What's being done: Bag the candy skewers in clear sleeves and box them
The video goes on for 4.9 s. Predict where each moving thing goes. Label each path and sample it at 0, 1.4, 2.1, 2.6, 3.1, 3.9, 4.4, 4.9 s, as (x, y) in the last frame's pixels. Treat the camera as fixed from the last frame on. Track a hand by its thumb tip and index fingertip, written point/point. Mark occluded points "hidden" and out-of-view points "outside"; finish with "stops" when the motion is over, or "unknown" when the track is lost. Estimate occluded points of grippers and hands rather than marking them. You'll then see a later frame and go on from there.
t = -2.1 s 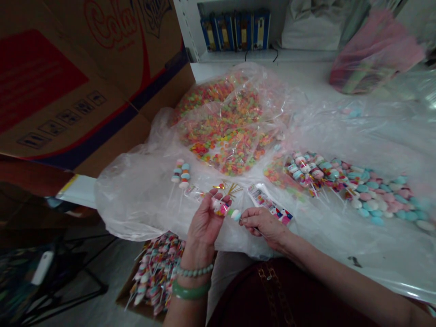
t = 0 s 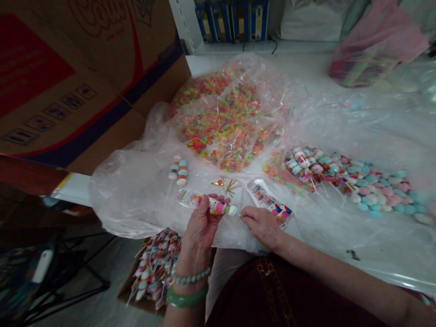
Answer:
pastel marshmallow candy skewer: (225, 209) (265, 260) (232, 250) (235, 250) (244, 247) (244, 246) (239, 242) (243, 240)
clear printed candy sleeve: (202, 202) (238, 246) (211, 243) (215, 242) (227, 236) (232, 235) (227, 236) (232, 237)
left hand: (208, 195)/(214, 197) (231, 227)/(245, 226) (212, 232)/(223, 228) (216, 229)/(218, 223) (233, 231)/(235, 224) (227, 226)/(235, 221) (224, 226)/(226, 225) (230, 227)/(231, 226)
right hand: (243, 220)/(243, 225) (296, 290)/(294, 279) (257, 269)/(256, 270) (257, 268)/(259, 273) (264, 268)/(263, 263) (260, 262)/(262, 268) (260, 252)/(259, 257) (261, 253)/(264, 258)

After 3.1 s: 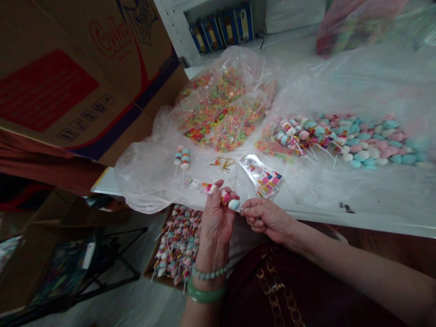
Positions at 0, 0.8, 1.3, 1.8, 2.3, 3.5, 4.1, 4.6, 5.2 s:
clear printed candy sleeve: (211, 190) (217, 191) (216, 198) (220, 196) (221, 197) (216, 200) (216, 203) (217, 196) (215, 195)
left hand: (217, 187)/(219, 183) (213, 185)/(220, 181) (214, 190)/(216, 189) (219, 190)/(220, 189) (215, 191)/(217, 188) (213, 195)/(213, 192) (211, 195)/(212, 196) (217, 192)/(218, 192) (218, 190)/(222, 190)

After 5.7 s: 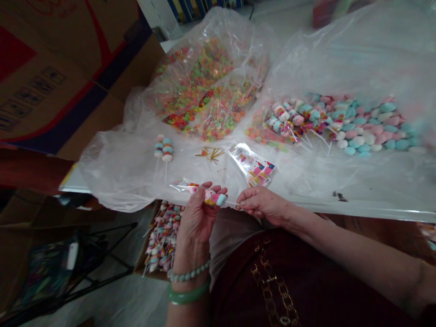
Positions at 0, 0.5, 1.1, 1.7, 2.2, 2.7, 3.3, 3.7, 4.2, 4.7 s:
pastel marshmallow candy skewer: (212, 197) (210, 196) (216, 191) (210, 195) (211, 195) (218, 182) (221, 185) (218, 182) (216, 187) (219, 195)
clear printed candy sleeve: (200, 193) (201, 192) (209, 186) (202, 191) (203, 190) (215, 180) (218, 183) (215, 180) (210, 185) (213, 192)
left hand: (203, 186)/(209, 185) (201, 186)/(211, 185) (210, 183)/(223, 180) (201, 180)/(204, 177) (200, 181)/(207, 179) (220, 189)/(218, 193) (221, 196)/(222, 195) (232, 196)/(232, 197) (218, 181)/(226, 181) (214, 185)/(217, 187)
right hand: (240, 207)/(240, 208) (233, 212)/(234, 215) (235, 206)/(236, 212) (235, 208)/(236, 213) (232, 208)/(233, 212) (239, 197)/(239, 200) (242, 199)/(242, 205) (240, 194)/(239, 200) (239, 199)/(240, 205) (239, 202)/(238, 204)

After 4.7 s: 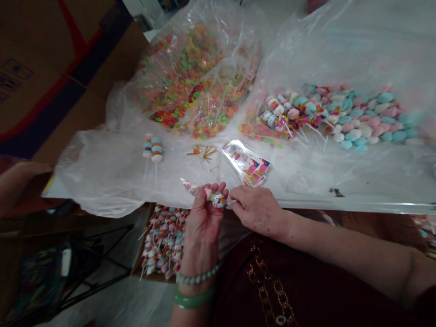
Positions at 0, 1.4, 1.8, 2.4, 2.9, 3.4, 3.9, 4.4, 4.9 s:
pastel marshmallow candy skewer: (212, 196) (206, 204) (214, 206) (212, 206) (206, 201) stops
clear printed candy sleeve: (205, 193) (198, 201) (206, 200) (202, 200) (195, 198) (191, 199) (187, 197) stops
left hand: (206, 186)/(209, 188) (199, 189)/(199, 199) (213, 189)/(209, 195) (207, 189)/(205, 198) (192, 187)/(199, 196) (180, 190)/(187, 193) (171, 189)/(183, 189) (174, 187)/(189, 189) (176, 188)/(190, 189)
right hand: (233, 203)/(232, 205) (227, 207)/(226, 208) (230, 209)/(230, 212) (231, 210)/(230, 217) (225, 211)/(227, 218) (226, 213)/(230, 219) (226, 215)/(229, 219) (228, 217)/(226, 219) (227, 215)/(225, 218)

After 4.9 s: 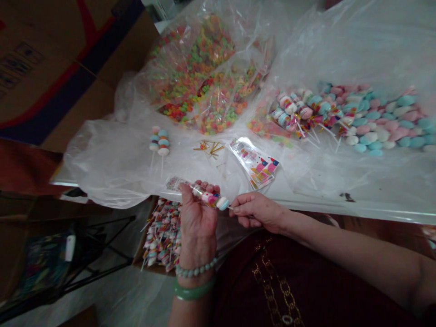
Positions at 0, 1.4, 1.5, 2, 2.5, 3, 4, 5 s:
pastel marshmallow candy skewer: (211, 200) (218, 192) (218, 190) (219, 186) (214, 194) (219, 190) (224, 180) (215, 195)
clear printed candy sleeve: (195, 192) (202, 181) (202, 182) (201, 177) (203, 187) (204, 184) (214, 174) (202, 191)
left hand: (182, 183)/(197, 184) (213, 183)/(219, 181) (211, 182)/(218, 181) (219, 179)/(227, 181) (201, 179)/(203, 180) (208, 180)/(215, 180) (228, 178)/(232, 181) (190, 177)/(204, 177)
right hand: (233, 213)/(232, 216) (237, 208)/(236, 209) (239, 205)/(236, 207) (237, 199)/(238, 207) (235, 209)/(234, 215) (239, 198)/(240, 203) (243, 193)/(243, 196) (237, 203)/(236, 210)

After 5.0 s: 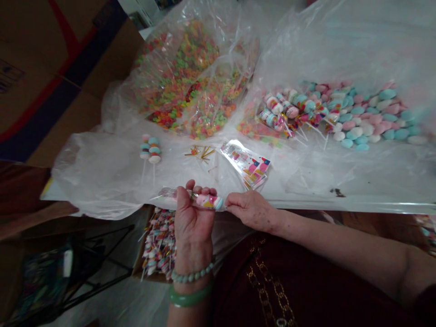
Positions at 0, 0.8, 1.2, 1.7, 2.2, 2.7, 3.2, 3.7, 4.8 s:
pastel marshmallow candy skewer: (206, 202) (207, 196) (203, 177) (196, 188) (190, 187) (175, 193) (170, 197) (172, 197) (190, 190)
clear printed candy sleeve: (192, 199) (198, 193) (202, 176) (193, 187) (188, 185) (172, 193) (167, 195) (171, 195) (189, 188)
left hand: (180, 186)/(193, 184) (198, 180)/(206, 181) (225, 185)/(227, 183) (217, 185)/(225, 181) (203, 192)/(216, 183) (198, 192)/(202, 186) unknown
right hand: (229, 208)/(228, 214) (233, 204)/(233, 208) (233, 194)/(228, 200) (224, 199)/(221, 196) (219, 204)/(220, 211) (206, 200)/(205, 205) (197, 205)/(201, 212) (208, 168)/(208, 171) (199, 200)/(201, 204)

